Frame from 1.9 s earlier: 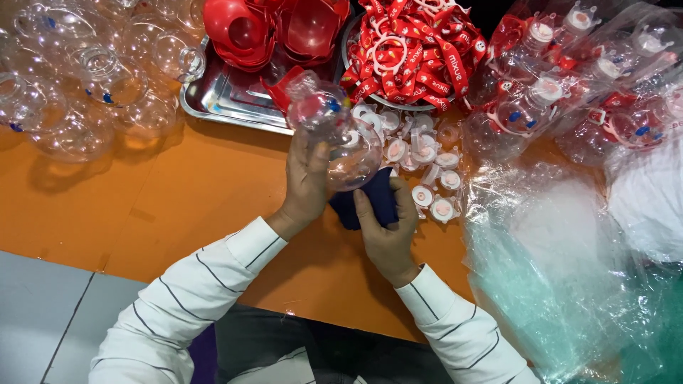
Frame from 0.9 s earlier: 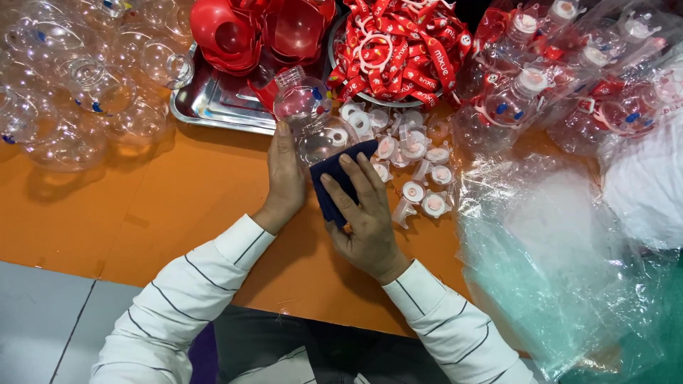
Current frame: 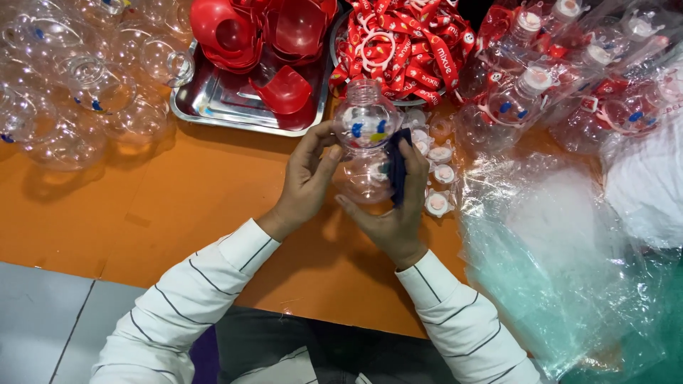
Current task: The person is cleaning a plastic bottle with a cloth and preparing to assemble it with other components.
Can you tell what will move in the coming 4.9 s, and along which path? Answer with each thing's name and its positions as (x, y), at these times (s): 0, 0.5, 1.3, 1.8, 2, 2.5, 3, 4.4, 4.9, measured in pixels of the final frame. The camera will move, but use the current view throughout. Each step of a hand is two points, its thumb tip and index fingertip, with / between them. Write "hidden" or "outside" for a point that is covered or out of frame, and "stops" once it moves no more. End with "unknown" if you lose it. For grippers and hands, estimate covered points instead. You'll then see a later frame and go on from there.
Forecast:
clear snowman-shaped plastic bottle: (365, 145) (346, 159) (354, 158) stops
navy blue cloth: (398, 164) (372, 180) (382, 183) (382, 175) (388, 172) (358, 192) (366, 187) (363, 190) (349, 194)
left hand: (336, 148)/(344, 124) (347, 164)/(350, 143) (343, 155)/(354, 143) (348, 168)/(354, 142) (341, 167)/(352, 143) (349, 167)/(357, 144) (344, 170)/(354, 149) (330, 170)/(343, 145) (337, 168)/(349, 159)
right hand: (342, 198)/(406, 143) (327, 210)/(372, 159) (330, 205)/(389, 161) (336, 213)/(384, 156) (363, 193)/(387, 153) (332, 218)/(351, 185) (338, 222)/(362, 181) (336, 223)/(358, 181) (318, 233)/(338, 193)

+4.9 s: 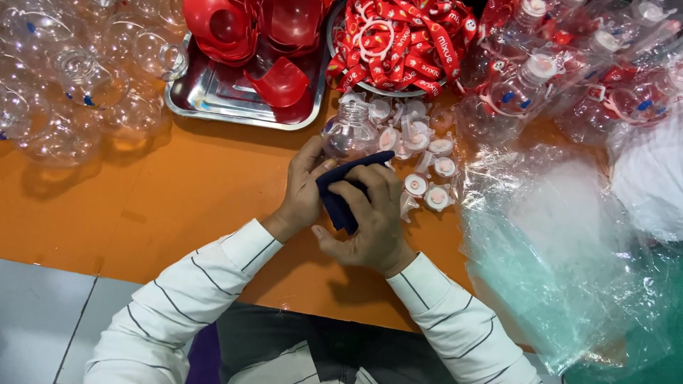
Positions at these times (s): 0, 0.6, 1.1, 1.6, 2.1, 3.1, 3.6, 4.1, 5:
clear snowman-shaped plastic bottle: (348, 149) (349, 148) (343, 160) (342, 155) (331, 141) (351, 149) (343, 133) (324, 122) (341, 139)
navy blue cloth: (344, 187) (345, 185) (374, 173) (370, 169) (347, 205) (392, 173) (357, 170) (350, 173) (352, 181)
left hand: (332, 160)/(344, 151) (331, 157)/(342, 147) (308, 151)/(340, 152) (305, 154)/(344, 144) (317, 153)/(327, 123) (347, 152)/(355, 136) (337, 140)/(347, 127) (309, 131)/(324, 119) (329, 141)/(346, 128)
right hand: (313, 227)/(333, 185) (314, 225)/(334, 182) (343, 204)/(369, 158) (346, 194)/(364, 146) (369, 175)/(361, 209) (389, 164)/(384, 153) (347, 190)/(345, 158) (330, 204)/(325, 167) (330, 197)/(352, 155)

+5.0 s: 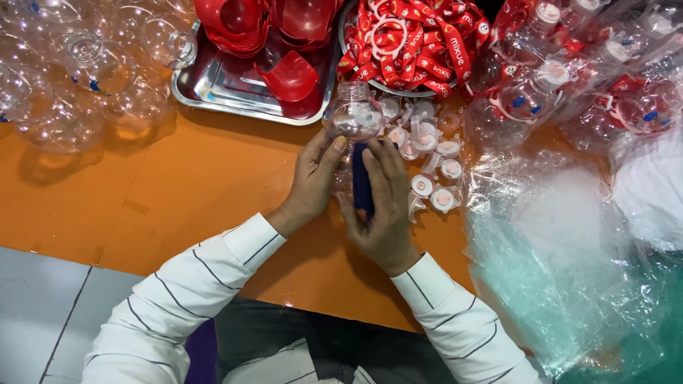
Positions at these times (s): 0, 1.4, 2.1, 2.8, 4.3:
clear snowman-shaped plastic bottle: (353, 134) (345, 132) (338, 129) (356, 149) (357, 127)
navy blue cloth: (363, 177) (375, 175) (378, 187) (392, 171) (400, 157)
left hand: (342, 136)/(358, 124) (332, 140)/(341, 109) (335, 145)/(334, 136) (341, 148)/(363, 141) (368, 184)/(346, 118)
right hand: (340, 192)/(364, 151) (337, 189)/(341, 170) (388, 177)/(372, 211) (390, 180)/(392, 146) (405, 178)/(409, 139)

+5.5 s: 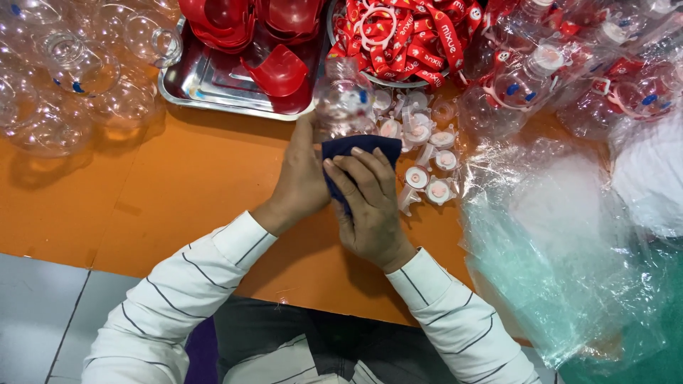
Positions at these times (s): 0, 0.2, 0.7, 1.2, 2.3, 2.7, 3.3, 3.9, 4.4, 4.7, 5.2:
clear snowman-shaped plastic bottle: (344, 117) (339, 112) (356, 130) (367, 123) (354, 112) (332, 105) (318, 97) (350, 118) (346, 135) (320, 119) (324, 117)
navy blue cloth: (356, 160) (353, 157) (387, 155) (364, 166) (362, 152) (347, 155) (361, 144) (385, 143) (384, 147) (372, 146) (370, 157)
left hand: (356, 162)/(332, 114) (355, 163)/(327, 107) (375, 187)/(336, 115) (365, 186)/(344, 124) (368, 177)/(337, 113) (349, 155)/(321, 108) (349, 149)/(320, 101) (369, 187)/(335, 107) (364, 177)/(353, 124) (348, 151)/(338, 115) (333, 144)/(345, 113)
right hand: (336, 195)/(327, 161) (332, 196)/(325, 159) (388, 165)/(386, 129) (339, 189)/(346, 158) (336, 183)/(344, 142) (324, 195)/(329, 150) (354, 189)/(378, 132) (377, 179)/(376, 144) (388, 165)/(378, 138) (349, 195)/(378, 139) (319, 205)/(381, 145)

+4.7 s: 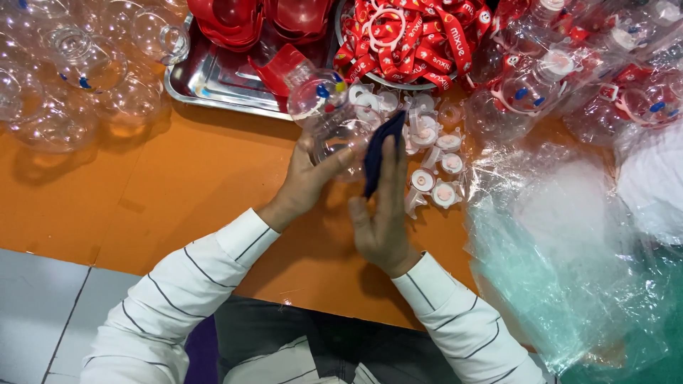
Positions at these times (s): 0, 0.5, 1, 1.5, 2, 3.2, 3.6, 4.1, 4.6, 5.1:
clear snowman-shaped plastic bottle: (329, 122) (333, 119) (334, 125) (324, 118) (338, 134) (361, 186) (358, 151) (353, 144) (353, 167) (360, 177)
navy blue cloth: (381, 149) (379, 161) (370, 175) (360, 179) (384, 154) (380, 150) (409, 146) (352, 163) (384, 143) (382, 138)
left hand: (356, 154)/(347, 117) (342, 147)/(354, 116) (364, 170)/(345, 115) (357, 162)/(339, 116) (371, 177)/(351, 135) (368, 207)/(368, 134) (368, 195)/(340, 116) (353, 209)/(354, 150) (351, 199)/(367, 144) (353, 197)/(376, 150)
right hand: (357, 199)/(387, 143) (326, 207)/(390, 149) (358, 172)/(344, 200) (374, 187)/(355, 185) (383, 185)/(390, 140) (384, 155)/(378, 156) (393, 163)/(400, 139) (342, 206)/(337, 163) (387, 191)/(388, 138) (391, 183)/(387, 129)

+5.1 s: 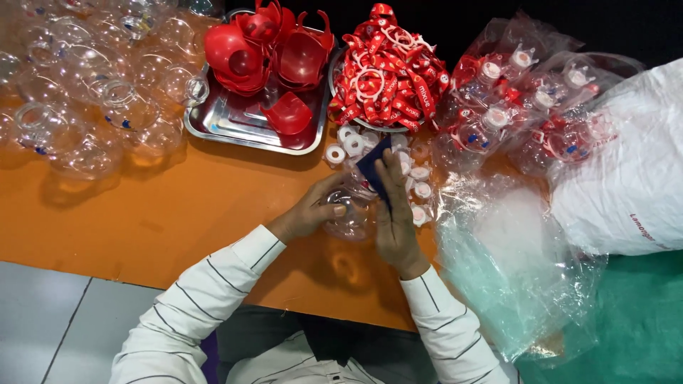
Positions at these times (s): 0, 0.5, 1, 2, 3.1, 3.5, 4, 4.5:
clear snowman-shaped plastic bottle: (354, 196) (356, 189) (358, 192) (355, 223) (335, 196) (344, 186) (350, 193) (347, 204)
navy blue cloth: (374, 169) (379, 187) (364, 188) (356, 191) (365, 171) (378, 176) (386, 168) (390, 179)
left hand: (350, 211)/(366, 176) (337, 198)/(363, 164) (348, 215)/(360, 177) (339, 200)/(364, 181) (320, 175)/(348, 150) (325, 188)/(352, 151) (338, 209)/(353, 150) (331, 191)/(361, 166)
right hand: (380, 201)/(377, 162) (392, 213)/(379, 190) (361, 218)/(349, 196) (393, 191)/(377, 188) (365, 204)/(368, 200) (363, 204)/(364, 199) (389, 179)/(384, 156) (391, 179)/(379, 165)

